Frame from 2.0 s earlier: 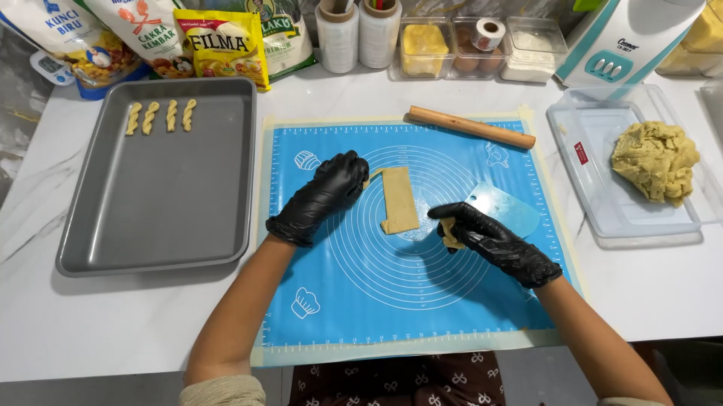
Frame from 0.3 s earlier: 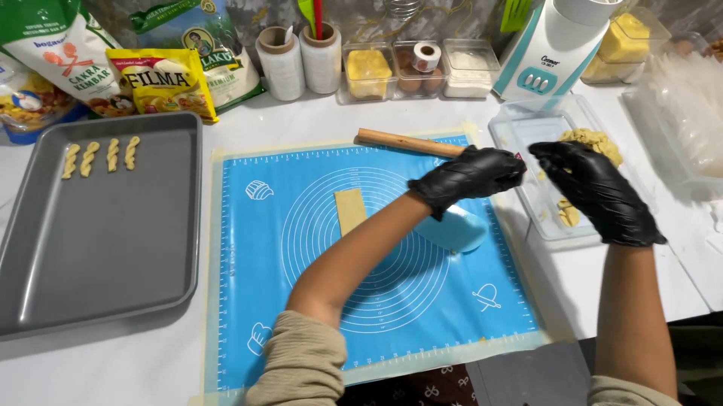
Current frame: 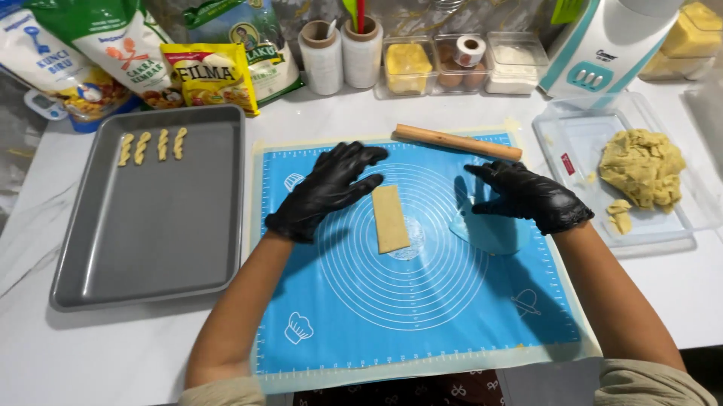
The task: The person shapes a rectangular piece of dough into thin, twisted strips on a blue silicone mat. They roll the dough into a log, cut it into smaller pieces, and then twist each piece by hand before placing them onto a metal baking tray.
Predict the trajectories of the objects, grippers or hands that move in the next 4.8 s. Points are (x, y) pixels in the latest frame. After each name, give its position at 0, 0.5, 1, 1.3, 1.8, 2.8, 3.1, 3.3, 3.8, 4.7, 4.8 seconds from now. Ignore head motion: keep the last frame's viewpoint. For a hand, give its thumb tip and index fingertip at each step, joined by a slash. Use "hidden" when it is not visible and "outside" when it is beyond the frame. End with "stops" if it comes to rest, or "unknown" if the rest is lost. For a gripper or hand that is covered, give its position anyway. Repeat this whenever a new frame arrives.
light blue plastic dough scraper: (488, 229) (469, 227) (452, 218) (401, 189) (374, 189) (372, 192) (367, 202) (368, 199) (375, 222) (383, 257) (385, 252)
left hand: (388, 183)/(393, 155) (358, 244)/(351, 191) (367, 241)/(361, 186) (367, 243)/(363, 193) (369, 248)/(362, 196) (365, 239)/(366, 201) (361, 234)/(367, 201) (357, 227)/(366, 201) (357, 229)/(367, 204) stops
right hand: (471, 198)/(467, 164) (478, 261)/(472, 190) (461, 240)/(454, 180) (422, 217)/(418, 163) (391, 208)/(393, 180) (389, 214)/(389, 221) (374, 218)/(378, 234) (379, 210)/(382, 231) (386, 231)/(389, 259) (392, 297)/(404, 239) (394, 283)/(411, 227)

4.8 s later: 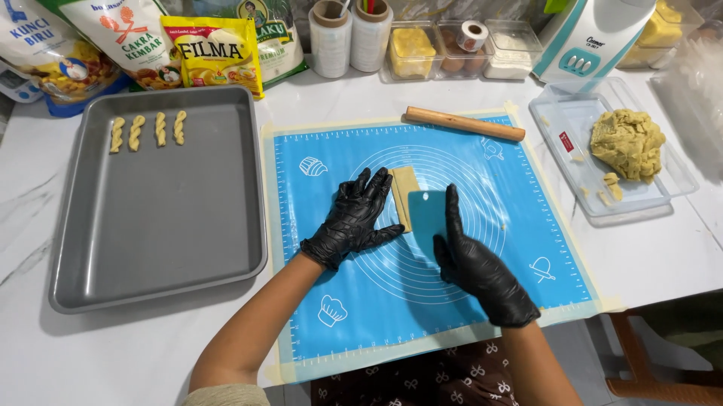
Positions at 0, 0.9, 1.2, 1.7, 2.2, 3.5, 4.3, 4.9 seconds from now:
light blue plastic dough scraper: (428, 221) (407, 164) (405, 164) (411, 181) (415, 188) (415, 166) (413, 163) (414, 187)
left hand: (385, 209)/(397, 180) (387, 202)/(396, 182) (389, 201)/(395, 181) (389, 202)/(399, 181) (387, 204)/(399, 180) (387, 205)/(397, 183) (394, 215)/(397, 178) (395, 224)/(394, 179)
right hand: (436, 251)/(447, 197) (403, 181)/(410, 193) (410, 186)/(418, 199) (415, 191)/(426, 204) (415, 183)/(427, 222) (413, 179)/(429, 195) (420, 184)/(430, 197) (412, 198)/(419, 221)

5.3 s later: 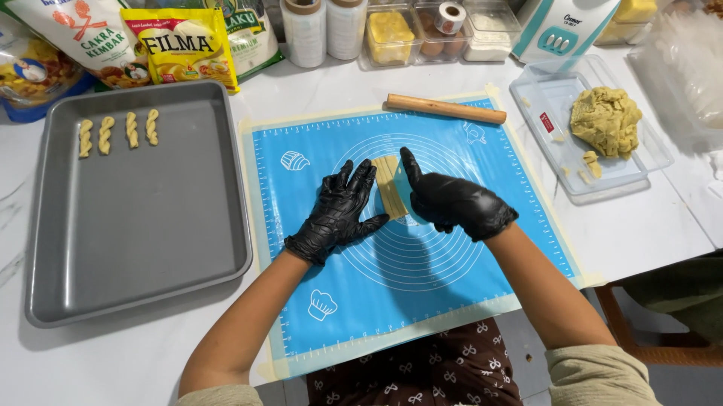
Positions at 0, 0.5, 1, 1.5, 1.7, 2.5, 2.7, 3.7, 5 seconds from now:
light blue plastic dough scraper: (403, 186) (404, 206) (420, 180) (404, 154) (404, 153) (394, 155) (395, 154) (406, 182) (498, 240)
left hand: (380, 219)/(376, 174) (365, 207)/(376, 180) (366, 205)/(378, 177) (369, 206)/(380, 173) (369, 207)/(379, 174) (383, 223)/(375, 175) (381, 222)/(375, 173) (381, 221)/(375, 175) (393, 334)/(401, 282)
right hand: (408, 197)/(418, 216) (422, 257)/(429, 224) (437, 205)/(433, 183) (406, 171)/(406, 181) (401, 166)/(406, 177) (393, 179)/(402, 196) (399, 170)/(410, 188) (402, 186)/(419, 216) (433, 181)/(412, 166)

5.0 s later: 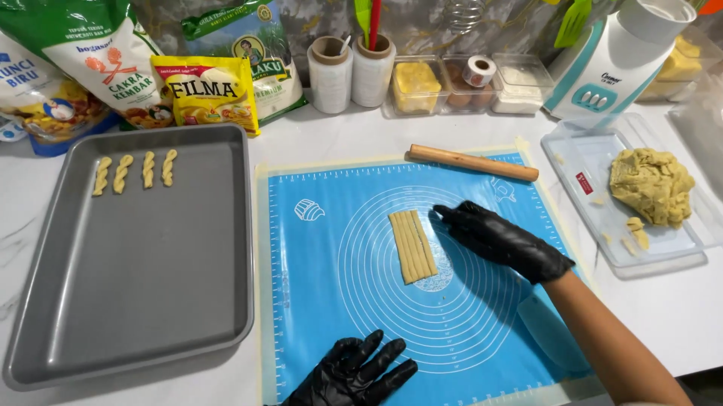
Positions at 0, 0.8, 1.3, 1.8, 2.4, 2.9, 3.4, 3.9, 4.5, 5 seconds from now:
thin dough strip: (426, 241) (420, 241) (357, 202) (272, 192) (280, 188) stops
thin dough strip: (419, 244) (419, 244) (419, 244) (419, 244) (419, 244) (415, 250) (389, 256) (280, 236) (298, 192) (299, 192)
left hand: outside/(415, 363) (362, 376)/(379, 329) (346, 348)/(354, 306) stops
right hand: (456, 243)/(433, 223) (420, 222)/(415, 213) (363, 190)/(349, 175) (285, 167)/(282, 162) (378, 201)/(361, 191) (387, 226)/(390, 230) (403, 237)/(382, 226) (296, 208)/(275, 198) (341, 177)/(331, 162) (398, 246)/(372, 248)

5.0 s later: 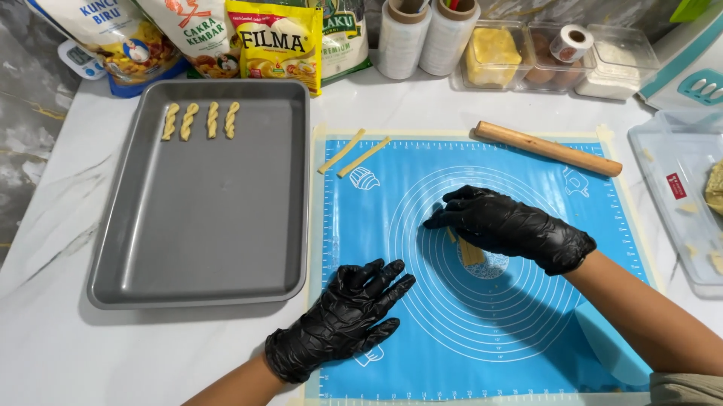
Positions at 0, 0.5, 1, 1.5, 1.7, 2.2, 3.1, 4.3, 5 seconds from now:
thin dough strip: (461, 244) (470, 236) (479, 221) (383, 174) (392, 164) (396, 160) stops
thin dough strip: (476, 253) (476, 253) (476, 253) (476, 253) (476, 253) (476, 253) (483, 228) (414, 169) (414, 169)
thin dough strip: (467, 254) (467, 254) (467, 254) (467, 254) (467, 254) (467, 254) (467, 254) (488, 233) (576, 272)
left hand: (396, 322)/(411, 281) (397, 321)/(412, 282) (397, 321)/(413, 282) (397, 323)/(411, 283) (396, 323)/(411, 283) (396, 322)/(412, 282) (397, 322)/(412, 283) (398, 311)/(415, 270) (491, 253)/(497, 207)
right hand: (456, 226)/(428, 224) (479, 229)/(463, 219) (492, 213)/(473, 201) (402, 153)/(393, 143) (413, 142)/(406, 136) (466, 197)/(447, 183) (501, 208)/(485, 194) (467, 197)/(464, 198) (547, 235)/(532, 218)

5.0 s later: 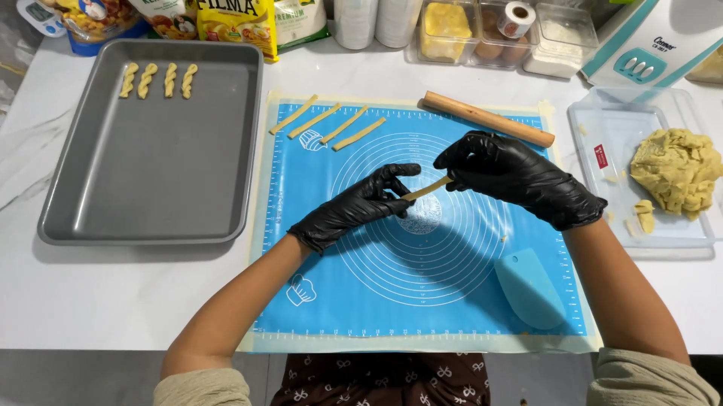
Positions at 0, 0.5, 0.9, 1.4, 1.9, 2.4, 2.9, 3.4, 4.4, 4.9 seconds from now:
thin dough strip: (427, 189) (416, 204) (413, 207) (424, 207) (415, 209) (417, 210) (410, 183) (414, 206) (417, 210) (406, 210)
left hand: (411, 204)/(421, 164) (398, 214)/(396, 199) (390, 212)/(385, 199) (406, 249)/(422, 215) (404, 234)/(414, 196) (403, 248)/(406, 202) (404, 219)/(406, 172) (406, 276)/(413, 209) (399, 272)/(408, 217) (405, 277)/(406, 213)
right hand: (448, 182)/(437, 167) (451, 211)/(441, 200) (450, 216)/(442, 206) (427, 270)/(430, 216) (424, 246)/(427, 199) (432, 254)/(437, 201) (416, 223)/(415, 174) (416, 266)/(418, 208) (426, 263)/(426, 207) (412, 255)/(409, 203)

